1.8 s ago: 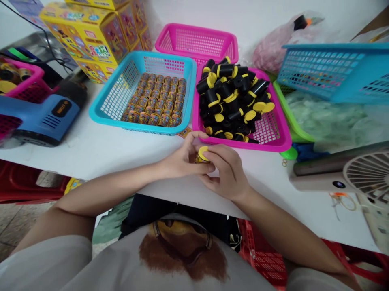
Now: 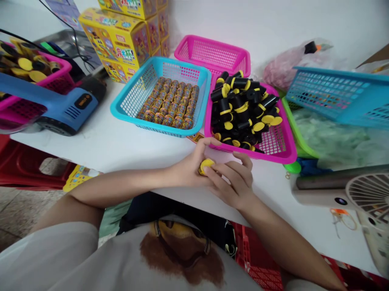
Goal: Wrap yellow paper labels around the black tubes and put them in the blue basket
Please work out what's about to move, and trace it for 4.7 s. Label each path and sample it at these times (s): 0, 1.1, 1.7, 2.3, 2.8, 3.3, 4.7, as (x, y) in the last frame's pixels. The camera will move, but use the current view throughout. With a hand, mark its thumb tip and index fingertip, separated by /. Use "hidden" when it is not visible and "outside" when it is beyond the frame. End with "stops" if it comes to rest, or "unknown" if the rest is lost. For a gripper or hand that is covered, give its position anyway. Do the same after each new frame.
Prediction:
black tube with yellow cap: (206, 167) (207, 165) (206, 159) (131, 102) (136, 108) (140, 113) (140, 113)
yellow printed label: (202, 171) (204, 169) (199, 159) (132, 103) (136, 108) (140, 113) (140, 113)
black tube with yellow cap: hidden hidden hidden hidden (245, 123) (250, 138) (243, 144)
yellow printed label: hidden hidden hidden (193, 163) (193, 163) (197, 162) (210, 158)
right hand: (209, 176)/(203, 175) (208, 177)/(205, 168) (208, 167)/(215, 154) (214, 99)/(217, 87) (237, 130)/(246, 117) (243, 145)/(252, 132) (239, 152)/(245, 138)

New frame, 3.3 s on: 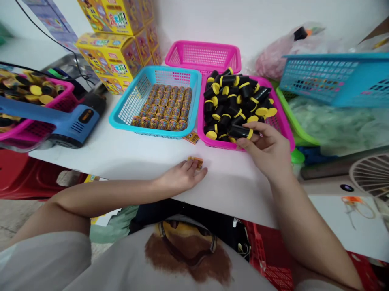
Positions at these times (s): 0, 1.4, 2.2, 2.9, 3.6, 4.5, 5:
black tube with yellow cap: (241, 133) (233, 139) (221, 155) (211, 158) (209, 156) (203, 165) (202, 164)
yellow printed label: (196, 162) (204, 156) (203, 155) (205, 158) (205, 159) (201, 169) (198, 168)
left hand: (190, 172)/(202, 168) (205, 156)/(208, 157) (204, 160)/(210, 129) (205, 170)/(217, 164) (222, 170)/(205, 148) (221, 177)/(209, 150) (216, 181)/(213, 154)
right hand: (235, 140)/(243, 126) (231, 147)/(235, 133) (220, 160)/(220, 147) (206, 166)/(210, 154) (205, 167)/(207, 149) (203, 179)/(194, 173) (204, 179)/(194, 173)

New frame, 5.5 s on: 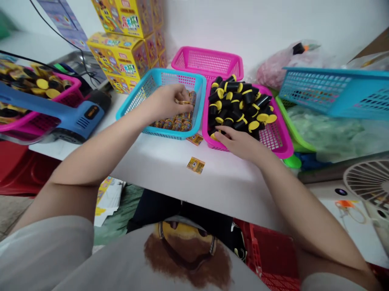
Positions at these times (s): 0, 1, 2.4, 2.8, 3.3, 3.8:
black tube with yellow cap: (185, 102) (190, 117) stops
yellow printed label: (184, 103) (190, 117) stops
black tube with yellow cap: hidden (243, 134) (230, 148) (221, 153) (209, 157) (210, 152)
yellow printed label: (196, 165) (198, 168) (208, 164) (207, 157) (201, 159) (204, 156)
left hand: (189, 110)/(186, 105) (197, 180)/(201, 164) (208, 159)/(214, 137) (204, 155)/(212, 135) (211, 167)/(210, 131) (216, 163)/(207, 126)
right hand: (213, 133)/(213, 131) (236, 141)/(241, 130) (230, 154)/(235, 142) (222, 156)/(221, 145) (210, 165)/(212, 152) (208, 163)/(214, 151)

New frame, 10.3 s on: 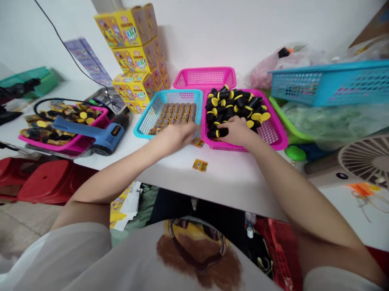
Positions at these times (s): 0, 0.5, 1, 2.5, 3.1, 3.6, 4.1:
black tube with yellow cap: (223, 132) (228, 136) (227, 141) (217, 157) (212, 162) (214, 153) (206, 160)
yellow printed label: (200, 165) (193, 191) (196, 163) (204, 159) (205, 164) (210, 155) (203, 163)
stack of yellow labels: (200, 165) (193, 191) (196, 164) hidden hidden hidden (198, 163)
left hand: (193, 137)/(197, 132) (189, 207)/(199, 198) (192, 167)/(199, 166) (211, 166)/(220, 148) (212, 171)/(213, 151) (218, 159)/(208, 139) (219, 174)/(209, 155)
right hand: (214, 139)/(218, 129) (228, 142)/(232, 132) (227, 150)/(231, 137) (220, 163)/(216, 149) (216, 165)/(208, 158) (207, 167)/(214, 142) (203, 173)/(201, 156)

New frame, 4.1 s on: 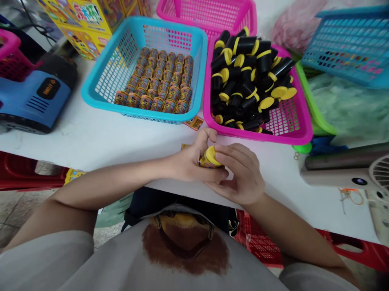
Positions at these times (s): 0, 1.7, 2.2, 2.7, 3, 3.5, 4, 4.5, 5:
black tube with yellow cap: hidden hidden hidden hidden (259, 120) (295, 118) (246, 134) (229, 145) (218, 145)
yellow printed label: hidden hidden hidden hidden (191, 151) (200, 185) (214, 144) (208, 147) (203, 147)

